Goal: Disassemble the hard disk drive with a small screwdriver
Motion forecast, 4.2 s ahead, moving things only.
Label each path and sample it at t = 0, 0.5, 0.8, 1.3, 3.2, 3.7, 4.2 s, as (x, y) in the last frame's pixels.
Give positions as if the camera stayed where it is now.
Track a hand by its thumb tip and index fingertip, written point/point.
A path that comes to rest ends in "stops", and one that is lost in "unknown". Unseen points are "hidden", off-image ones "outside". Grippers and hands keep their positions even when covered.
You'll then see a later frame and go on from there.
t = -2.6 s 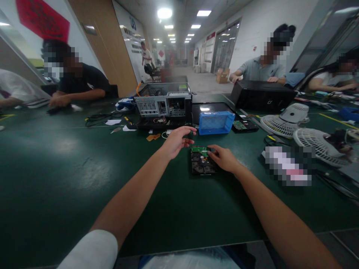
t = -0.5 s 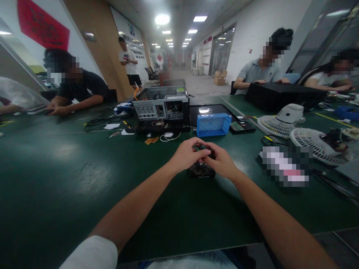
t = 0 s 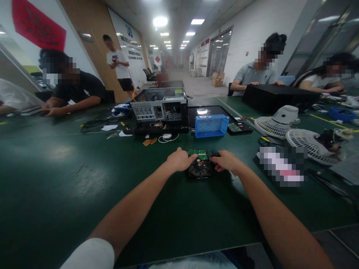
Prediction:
black hard disk drive: (200, 166) (201, 161) (199, 157) (198, 153) (69, 165) (72, 165) (53, 157)
green circuit board: (199, 155) (200, 150) (199, 147) (198, 142) hidden hidden hidden
small green-handled screwdriver: (216, 154) (214, 152) (217, 151) (218, 148) stops
right hand: (209, 159)/(213, 161) (208, 158)/(206, 157) (208, 154)/(209, 152) (208, 150)/(208, 147) (217, 141)/(215, 145) stops

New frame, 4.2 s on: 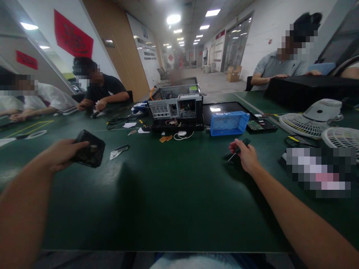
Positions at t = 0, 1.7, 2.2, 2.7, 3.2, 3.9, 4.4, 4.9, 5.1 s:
black hard disk drive: (89, 149) (211, 167) (211, 167) (211, 167) (211, 167) (211, 167) (220, 167) (216, 166) (214, 166)
small green-handled screwdriver: (240, 148) (245, 151) (243, 151) (241, 151) (241, 151) (236, 152) (223, 162) (240, 158) (238, 159)
thin translucent insulating sheet: (119, 152) (127, 147) (140, 149) (191, 152) (187, 154) (185, 138) hidden hidden hidden
left hand: (91, 144)/(91, 145) (135, 145)/(124, 143) (146, 149)/(142, 149) (194, 152)/(188, 146) (187, 150)/(185, 148) (185, 138)/(185, 132) (219, 163)/(222, 147) (219, 184)/(213, 154) (214, 183)/(212, 154)
right hand: (235, 139)/(233, 144) (234, 150)/(234, 149) (232, 151)/(232, 149) (231, 152)/(231, 150) (231, 152)/(231, 149) (229, 146)/(227, 142) (219, 148)/(215, 146) (246, 136)/(237, 137) (243, 137)/(235, 136)

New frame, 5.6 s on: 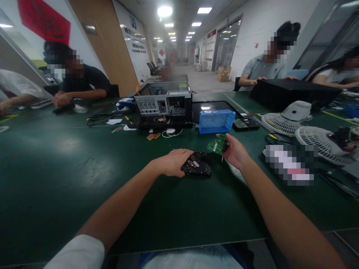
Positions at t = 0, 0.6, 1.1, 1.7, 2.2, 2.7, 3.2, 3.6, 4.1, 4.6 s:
black hard disk drive: (197, 164) (199, 157) (196, 156) stops
green circuit board: (218, 145) (211, 147) (211, 149) (209, 152) (208, 153) (207, 154) stops
small green-handled screwdriver: (223, 154) (220, 151) (219, 145) (219, 147) (218, 148) (220, 152) stops
left hand: (185, 174)/(196, 152) (193, 168)/(195, 146) (213, 179)/(215, 171) (208, 177)/(209, 166) (207, 176)/(209, 167) (207, 175)/(208, 165) (205, 173)/(204, 160) (204, 173)/(203, 161) (204, 172)/(202, 157) (203, 172)/(202, 158)
right hand: (225, 135)/(219, 135) (213, 146)/(215, 138) (215, 143)/(217, 140) (214, 144)/(215, 142) (213, 146)/(214, 143) (212, 146)/(213, 143) (211, 148)/(211, 142) (210, 150)/(211, 143) (213, 148)/(212, 144) (210, 152)/(207, 150)

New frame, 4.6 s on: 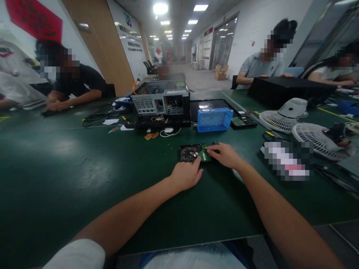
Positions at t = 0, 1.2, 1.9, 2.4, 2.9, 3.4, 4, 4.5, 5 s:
right hand: (209, 150)/(206, 148) (209, 151)/(205, 148) (210, 148)/(206, 146) (209, 150)/(207, 146) (211, 148)/(207, 144) stops

